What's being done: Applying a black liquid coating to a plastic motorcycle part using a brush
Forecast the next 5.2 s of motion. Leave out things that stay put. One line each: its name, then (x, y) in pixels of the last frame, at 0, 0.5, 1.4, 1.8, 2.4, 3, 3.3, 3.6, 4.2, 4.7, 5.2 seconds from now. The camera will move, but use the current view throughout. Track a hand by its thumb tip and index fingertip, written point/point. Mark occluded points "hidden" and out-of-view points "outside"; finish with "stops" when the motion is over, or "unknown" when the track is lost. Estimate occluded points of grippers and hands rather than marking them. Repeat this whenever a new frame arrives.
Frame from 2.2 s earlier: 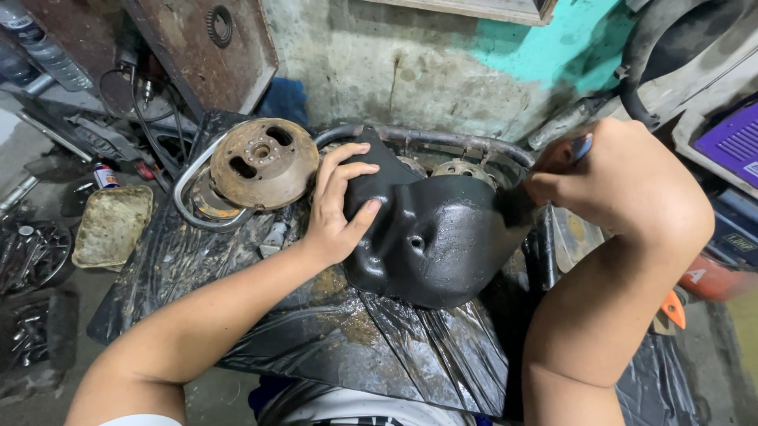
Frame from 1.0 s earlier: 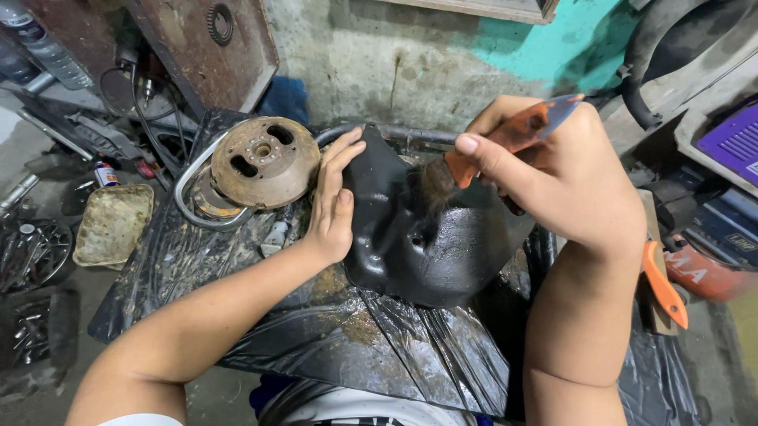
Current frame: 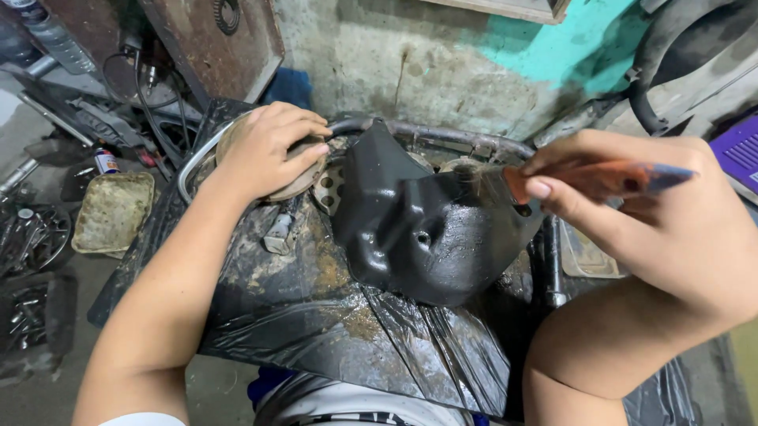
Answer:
black plastic motorcycle cover: (434, 222) (434, 222) (434, 222) (434, 222) (425, 206) (421, 197) (422, 191) (426, 187) (419, 193) stops
orange paintbrush with blue-tipped handle: (557, 182) (565, 183) (557, 161) (539, 200) (540, 171) (430, 237) (387, 259) (376, 256) (382, 228) (356, 230) (352, 216)
left hand: (325, 148)/(328, 135) (336, 156)/(323, 134) (344, 161)/(338, 155) (338, 160)/(337, 155) (344, 188)/(356, 127) (340, 187)/(364, 138) stops
right hand: (531, 189)/(532, 185) (548, 179)/(541, 187) (532, 148)/(530, 170) (511, 205)/(499, 210) (507, 169)/(517, 176) (407, 264)/(412, 258) (378, 288)/(376, 282) (359, 284)/(365, 273) (369, 247)/(365, 239) (346, 249)/(344, 239) (345, 233)/(346, 221)

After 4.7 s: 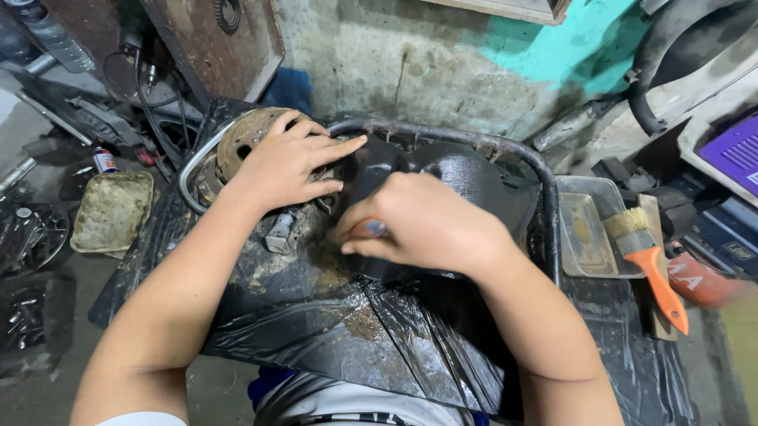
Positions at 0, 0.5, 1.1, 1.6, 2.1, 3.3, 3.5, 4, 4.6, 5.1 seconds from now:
black plastic motorcycle cover: (429, 199) (424, 198) (423, 201) (417, 200) (414, 207) (427, 238) stops
orange paintbrush with blue-tipped handle: (358, 232) (354, 218) (384, 218) (396, 218) (403, 185) (462, 155) (451, 153) (388, 189) (407, 158) (454, 156)
left hand: (341, 188)/(359, 143) (341, 188)/(361, 144) (341, 190)/(364, 140) (341, 188)/(364, 139) (340, 188)/(364, 139) (345, 216)/(348, 155) (344, 194)/(346, 155) (337, 195)/(343, 161) stops
right hand: (348, 251)/(346, 241) (347, 235)/(348, 223) (376, 231)/(371, 226) (381, 227)/(386, 231) (389, 197)/(396, 188) (432, 160)/(437, 160) (424, 165)/(419, 145) (372, 211)/(371, 191) (388, 173)/(383, 161) (438, 168)/(447, 158)

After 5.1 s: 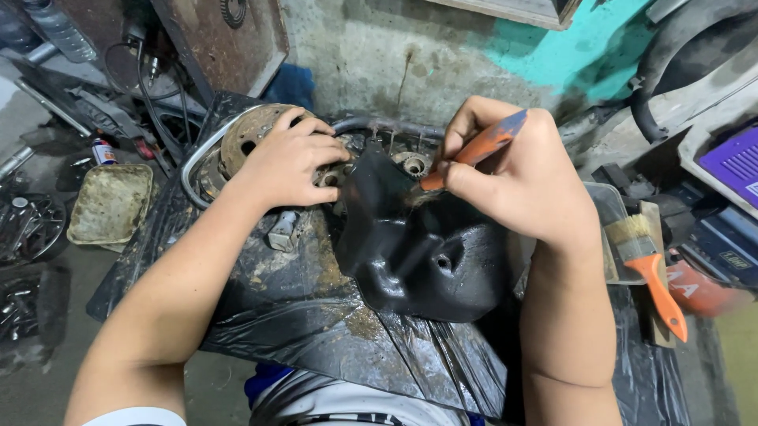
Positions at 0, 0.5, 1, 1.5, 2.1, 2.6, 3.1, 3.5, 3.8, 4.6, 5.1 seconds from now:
black plastic motorcycle cover: (432, 240) (433, 239) (433, 239) (430, 244) (441, 231) (445, 227) (429, 234) (440, 233) stops
orange paintbrush with blue-tipped handle: (464, 157) (469, 131) (428, 144) (394, 178) (325, 262) (333, 239) (419, 167) (555, 154) (620, 172) (577, 211) (573, 190)
left hand: (342, 193)/(347, 159) (343, 194)/(348, 159) (343, 191)/(350, 157) (345, 194)/(353, 155) (327, 169)/(353, 151) (346, 177)/(357, 149) (347, 170)/(365, 134) (344, 176)/(365, 137) (342, 176)/(364, 141) (341, 175)/(363, 141) (346, 182)/(369, 137)
right hand: (447, 169)/(457, 158) (447, 125)/(472, 142) (408, 153)/(413, 155) (381, 190)/(376, 181) (315, 281)/(345, 267) (331, 259)/(336, 243) (397, 167)/(409, 170) (535, 152)/(541, 162) (593, 171)/(602, 168) (554, 196)/(557, 240) (539, 188)/(537, 192)

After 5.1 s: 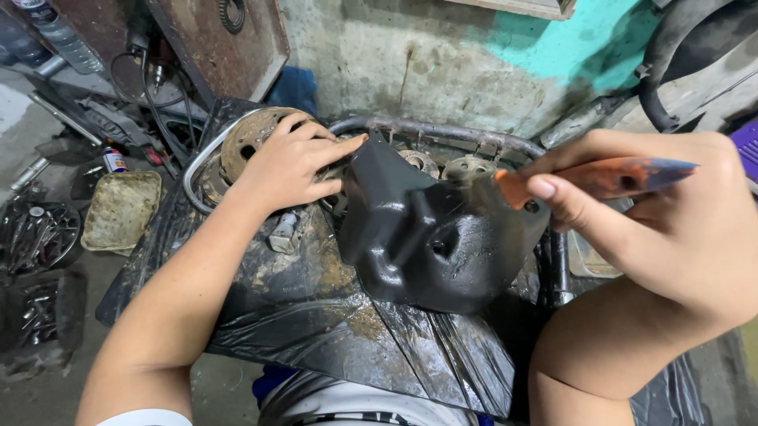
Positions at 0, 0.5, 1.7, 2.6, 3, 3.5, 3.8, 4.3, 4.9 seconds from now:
black plastic motorcycle cover: (441, 230) (437, 227) (434, 217) stops
orange paintbrush with blue-tipped handle: (563, 185) (504, 232) (490, 181) (518, 225) (532, 185) (551, 141) (472, 249) (471, 234) (580, 178)
left hand: (343, 182)/(364, 137) (343, 181)/(373, 139) (347, 196)/(371, 143) (345, 194)/(369, 143) (346, 193)/(369, 144) (347, 194)/(370, 144) (348, 196)/(369, 146) (346, 199)/(369, 141) (355, 192)/(368, 134)
right hand: (528, 184)/(527, 188) (483, 250)/(478, 238) (486, 205)/(465, 183) (498, 249)/(490, 235) (510, 193)/(512, 200) (526, 145)/(525, 142) (457, 278)/(443, 260) (448, 257)/(449, 255) (556, 158)/(563, 195)

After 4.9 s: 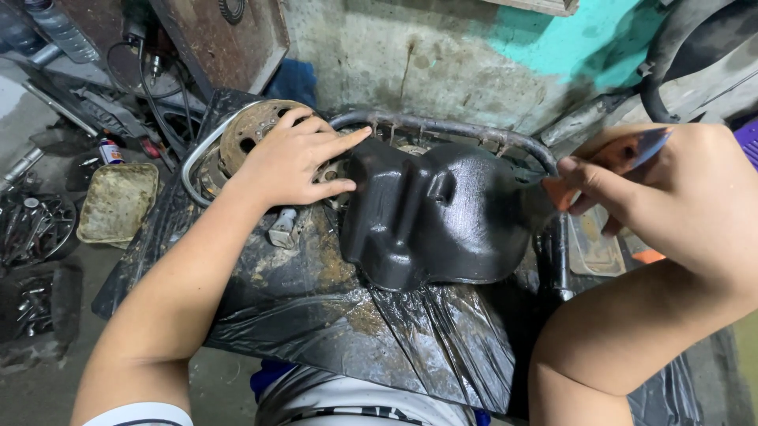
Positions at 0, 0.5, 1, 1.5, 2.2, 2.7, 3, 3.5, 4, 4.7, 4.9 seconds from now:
orange paintbrush with blue-tipped handle: (586, 175) (577, 179) (538, 222) (505, 229) (536, 223) (508, 230) (466, 198) (529, 220) (595, 172) (574, 191) (572, 199)
left hand: (357, 187)/(370, 129) (354, 209)/(369, 128) (354, 209)/(368, 128) (367, 233)/(392, 135) (380, 206)/(389, 140) (382, 208)/(390, 141) (381, 207)/(389, 140) (382, 207)/(381, 127) stops
right hand: (563, 155)/(568, 192) (561, 183)/(555, 197) (523, 232)/(539, 245) (472, 238)/(487, 244) (520, 236)/(517, 241) (488, 250)/(484, 243) (452, 215)/(442, 205) (504, 232)/(509, 229) (591, 165)/(593, 179) (565, 181)/(557, 196) (564, 194)/(550, 207)

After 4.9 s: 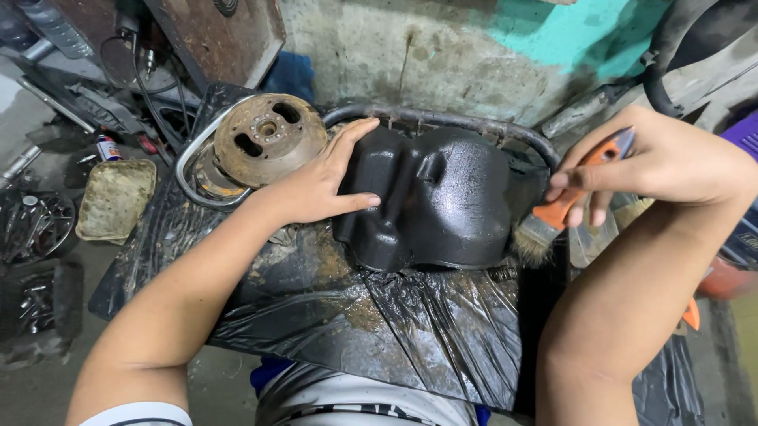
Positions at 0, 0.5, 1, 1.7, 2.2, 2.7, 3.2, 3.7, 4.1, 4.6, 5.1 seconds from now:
orange paintbrush with blue-tipped handle: (573, 192) (512, 179) (553, 124) (593, 172) (597, 133) (551, 155) (522, 174) (519, 179) (561, 167) (576, 175) (591, 151)
right hand: (564, 186)/(551, 200) (510, 184)/(500, 188) (548, 118)/(543, 116) (582, 150)/(580, 165) (586, 103)/(584, 122) (548, 146)/(549, 152) (514, 165)/(510, 170) (509, 170)/(499, 178) (561, 149)/(551, 156) (572, 157)/(563, 164) (579, 120)/(580, 142)

